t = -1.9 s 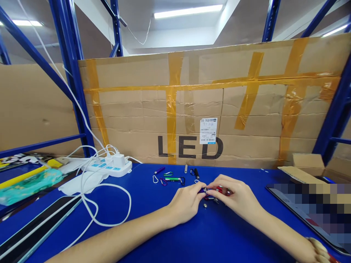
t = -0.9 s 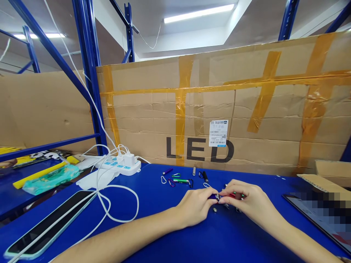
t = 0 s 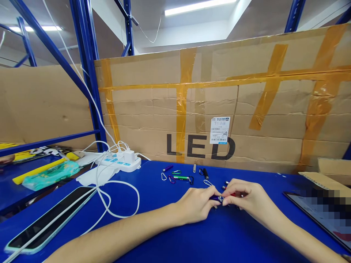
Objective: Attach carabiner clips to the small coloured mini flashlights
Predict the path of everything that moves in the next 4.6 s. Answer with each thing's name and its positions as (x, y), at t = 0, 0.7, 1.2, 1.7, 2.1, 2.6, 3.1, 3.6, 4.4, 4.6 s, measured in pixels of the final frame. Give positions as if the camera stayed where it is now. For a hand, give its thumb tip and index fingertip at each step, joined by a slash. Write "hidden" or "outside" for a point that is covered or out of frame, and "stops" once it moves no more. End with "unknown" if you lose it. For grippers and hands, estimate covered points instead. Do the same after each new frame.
right hand: (219, 197)/(223, 201) (219, 198)/(222, 200) (220, 195)/(224, 203) (217, 198)/(226, 207) (217, 199)/(224, 208) (218, 198)/(224, 208) (217, 199)/(224, 207) (218, 195)/(221, 196) (218, 197)/(224, 203) (219, 198)/(224, 204)

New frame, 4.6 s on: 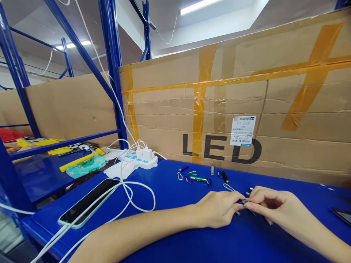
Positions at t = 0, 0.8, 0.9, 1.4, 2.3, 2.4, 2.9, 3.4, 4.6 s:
left hand: (243, 208)/(247, 203) (242, 206)/(246, 201) (242, 206)/(245, 200) (242, 205)/(246, 201) (244, 212)/(245, 212) (243, 211)/(245, 212) (242, 209)/(244, 210) (242, 210)/(245, 207) (240, 204)/(242, 199)
right hand: (244, 204)/(250, 212) (244, 201)/(246, 203) (246, 202)/(248, 207) (249, 206)/(250, 211) (245, 207)/(250, 212) (245, 208)/(250, 213) (245, 208)/(248, 214) (243, 206)/(247, 213) (242, 200)/(245, 201)

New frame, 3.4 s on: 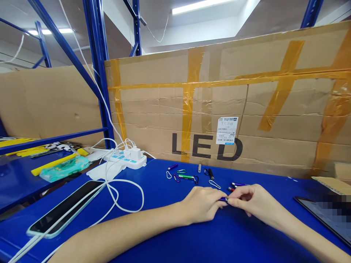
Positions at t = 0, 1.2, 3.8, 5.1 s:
left hand: (224, 204)/(227, 201) (222, 199)/(224, 193) (224, 203)/(227, 200) (225, 200)/(226, 200)
right hand: (225, 200)/(229, 206) (224, 195)/(227, 196) (223, 197)/(231, 207) (229, 201)/(232, 200)

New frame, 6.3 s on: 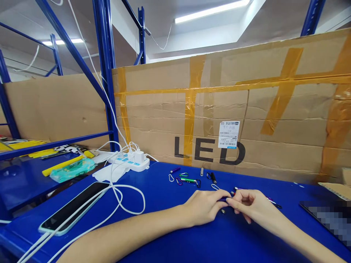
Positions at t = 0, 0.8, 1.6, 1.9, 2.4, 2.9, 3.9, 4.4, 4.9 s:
left hand: (225, 204)/(232, 198) (224, 204)/(229, 199) (223, 204)/(228, 199) (223, 200)/(226, 196) (224, 200)/(229, 196) (223, 200)/(229, 197) (224, 201)/(229, 199) (223, 201)/(228, 199) (222, 197)/(227, 197)
right hand: (223, 202)/(237, 210) (223, 205)/(235, 211) (222, 205)/(235, 211) (224, 198)/(230, 206) (226, 194)/(227, 199) (227, 194)/(228, 198) (226, 194)/(228, 198) (225, 196)/(229, 201) (225, 198)/(229, 199)

